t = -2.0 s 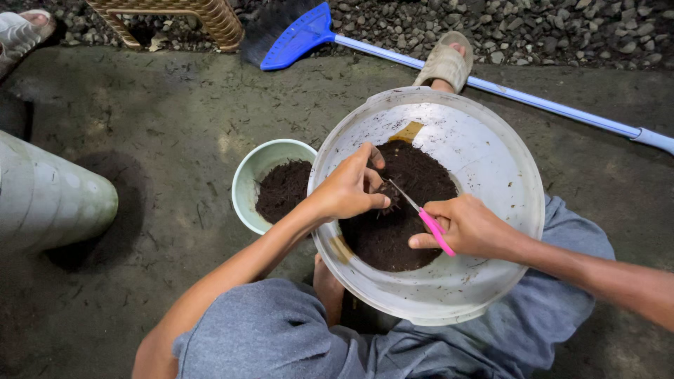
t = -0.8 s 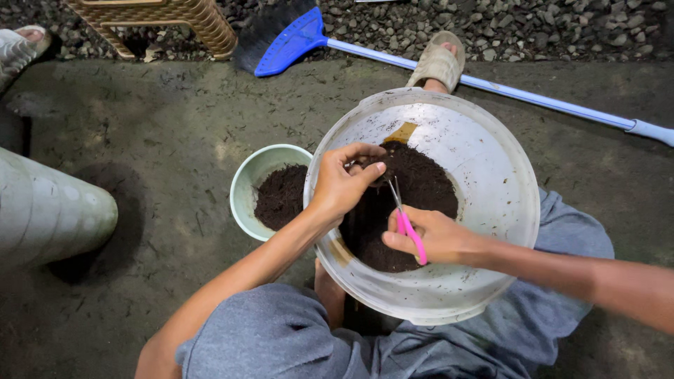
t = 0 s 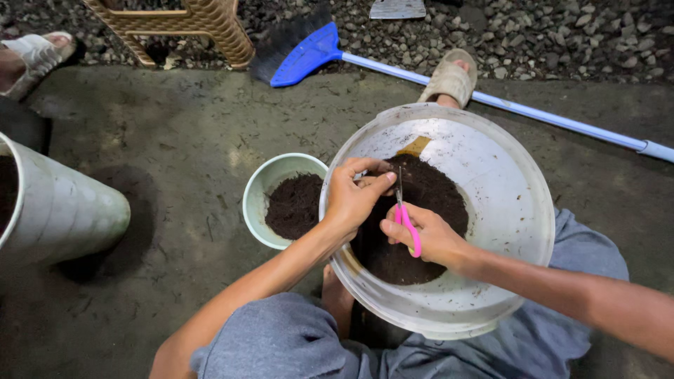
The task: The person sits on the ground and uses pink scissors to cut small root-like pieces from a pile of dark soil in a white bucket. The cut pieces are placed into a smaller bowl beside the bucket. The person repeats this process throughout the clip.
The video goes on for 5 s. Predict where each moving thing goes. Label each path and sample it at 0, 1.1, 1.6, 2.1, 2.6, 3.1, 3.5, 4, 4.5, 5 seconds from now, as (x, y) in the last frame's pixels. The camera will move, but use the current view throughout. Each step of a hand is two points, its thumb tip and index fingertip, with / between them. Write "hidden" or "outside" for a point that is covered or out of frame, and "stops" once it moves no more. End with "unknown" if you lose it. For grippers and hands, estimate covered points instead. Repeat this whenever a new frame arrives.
pink-handled scissors: (402, 212) (414, 213) (420, 212) (413, 225) (408, 232) (409, 232) (411, 226) (410, 223) (414, 214) (416, 219)
clump of dark roots: (389, 175) (387, 189) (386, 195) hidden hidden hidden hidden hidden hidden hidden
clump of dark roots: hidden hidden hidden hidden hidden (296, 201) (272, 187) (379, 176) (385, 185) (386, 184)
left hand: (391, 177)/(389, 173) (393, 185)/(391, 183) (393, 186)/(392, 185) (305, 172)/(298, 161) (293, 221)/(295, 191) (302, 212)/(298, 199) (271, 193)/(273, 180) (380, 178)/(379, 158) (391, 191)/(384, 174) (393, 190)/(384, 172)
right hand: (384, 224)/(389, 229) (400, 231)/(400, 234) (404, 231)/(414, 238) (400, 252)/(409, 249) (399, 262)/(412, 256) (400, 264)/(412, 255) (401, 255)/(410, 252) (391, 252)/(395, 223) (401, 240)/(423, 242) (398, 244)/(411, 230)

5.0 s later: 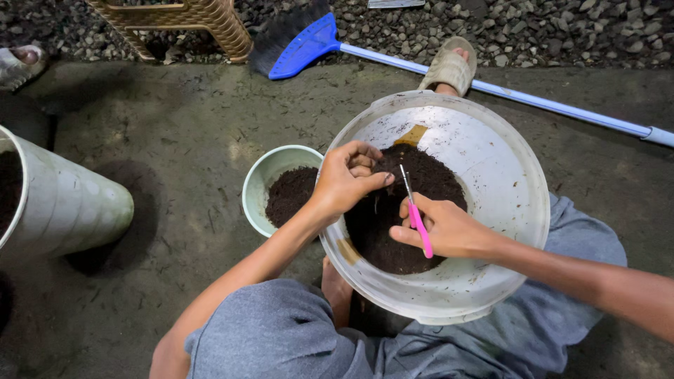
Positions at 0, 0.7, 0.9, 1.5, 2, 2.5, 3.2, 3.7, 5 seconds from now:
pink-handled scissors: (413, 208) (418, 205) (421, 213) (409, 202) (384, 212) (405, 197) (409, 210) (413, 203) (417, 201)
clump of dark roots: (382, 174) (380, 168) (372, 159) (380, 163) (383, 157) (388, 163) (389, 170) (389, 170) (384, 176)
left hand: (389, 180)/(380, 162) (385, 176)/(390, 156) (380, 164)/(380, 153) (385, 167)/(382, 157) (392, 160)/(386, 152) (395, 166)/(391, 157) (394, 174)/(391, 169) (390, 174)/(389, 167) (387, 174)/(388, 175)
right hand: (394, 233)/(408, 220) (400, 221)/(405, 227) (406, 219)/(407, 239) (395, 206)/(402, 229) (400, 196)/(359, 236) (400, 196)/(388, 222) (391, 225)/(396, 231) (394, 223)/(411, 232) (401, 225)/(426, 222)

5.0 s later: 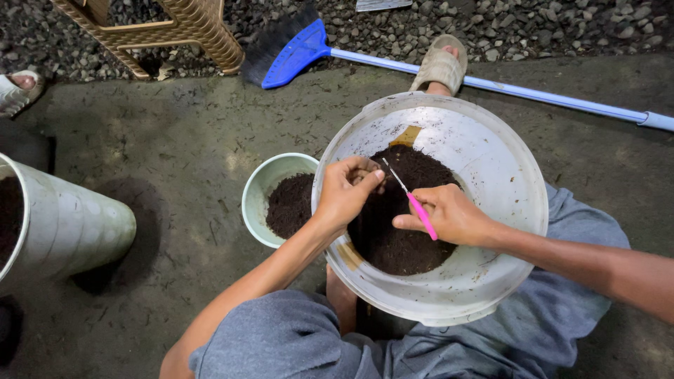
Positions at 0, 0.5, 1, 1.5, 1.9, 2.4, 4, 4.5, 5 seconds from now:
pink-handled scissors: (412, 199) (410, 205) (415, 196) (416, 202) (420, 199) (423, 214) (433, 228) (433, 231) (433, 235)
left hand: (380, 174)/(381, 175) (385, 179)/(377, 163) (378, 172)/(362, 157) (384, 181)/(366, 164) (379, 180)/(368, 167) (419, 197)/(437, 177) unknown
right hand: (398, 223)/(423, 219) (394, 234)/(406, 212) (403, 226)/(425, 218) (411, 234)/(433, 216) (410, 231)/(417, 209) (422, 242)/(438, 218) (452, 244)/(455, 219) unknown

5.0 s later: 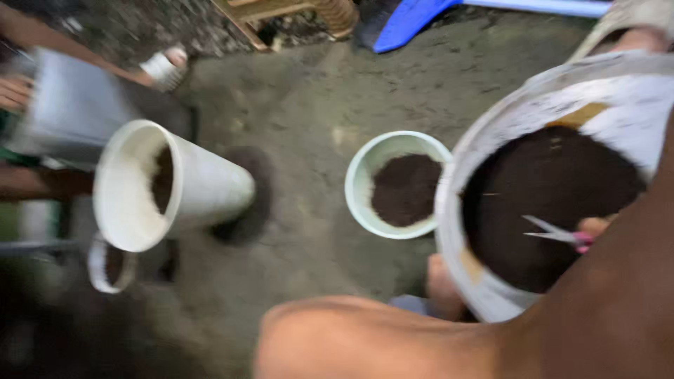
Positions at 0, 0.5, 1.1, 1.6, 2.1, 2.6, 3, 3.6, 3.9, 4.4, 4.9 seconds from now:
pink-handled scissors: (574, 239) (518, 238) (536, 230) (536, 226) (538, 221) (542, 222) (540, 222) (530, 211) (531, 193) (537, 199) (544, 202)
clump of dark roots: hidden hidden hidden hidden (386, 159) (361, 157) (360, 159) (381, 114) (502, 145) (500, 158) (497, 174)
left hand: outside outside (363, 70)/(347, 48) (399, 199)/(382, 149) (388, 172)/(383, 153) (364, 165)/(363, 146) (364, 170)/(359, 153) (381, 136)/(352, 94) (514, 158)/(476, 118) (510, 164)/(477, 133) (509, 185)/(483, 141)
right hand: (584, 257)/(587, 225) (525, 273)/(532, 236) (538, 264)/(539, 221) (535, 263)/(543, 223) (539, 259)/(545, 218) (544, 258)/(549, 218) (538, 259)/(547, 219) (510, 255)/(512, 211) (506, 234)/(509, 205) (513, 228)/(540, 235) (526, 241)/(559, 240)

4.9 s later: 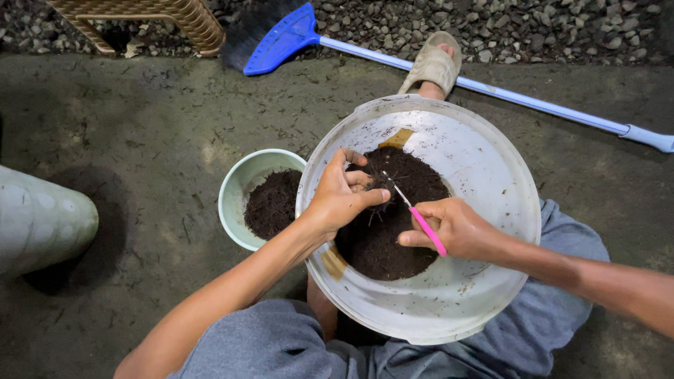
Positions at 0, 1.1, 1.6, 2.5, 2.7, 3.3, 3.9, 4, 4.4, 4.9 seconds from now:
pink-handled scissors: (413, 211) (416, 221) (432, 220) (415, 214) (416, 216) (416, 210) (409, 216) (410, 216) (408, 221) (419, 217)
clump of dark roots: (378, 189) (381, 208) (377, 193) (382, 189) (382, 189) (385, 188) (382, 194) (383, 193) (386, 200) (379, 195)
left hand: (387, 197)/(365, 163) (388, 225)/(383, 179) (390, 199)/(374, 179) (383, 190)/(370, 172) (384, 187)/(370, 173) (386, 182)/(386, 182) (387, 195)/(373, 184) (387, 194)/(372, 183) (388, 199)/(373, 191) (380, 192)/(374, 185)
right hand: (404, 243)/(426, 239) (420, 260)/(433, 226) (424, 257)/(427, 233) (407, 245)/(429, 238) (405, 246)/(422, 241) (406, 240)/(434, 234) (401, 249)/(418, 237) (401, 247)/(420, 240) (401, 248)/(416, 244) (408, 242)/(420, 244)

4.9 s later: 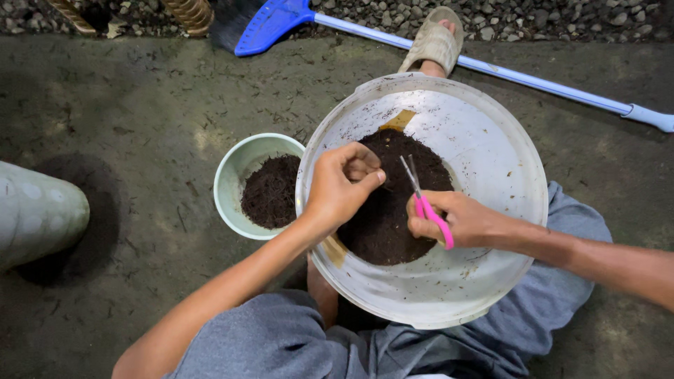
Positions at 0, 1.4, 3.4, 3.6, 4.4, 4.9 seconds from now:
pink-handled scissors: (421, 200) hidden hidden hidden (418, 186) (419, 203)
clump of dark roots: hidden hidden (239, 199) (244, 200) (328, 128) (375, 184)
left hand: (381, 175)/(375, 168) (282, 206)/(278, 188) (247, 211)/(247, 197) (246, 206)/(245, 194) (328, 132)/(330, 127) (387, 184)/(386, 184)

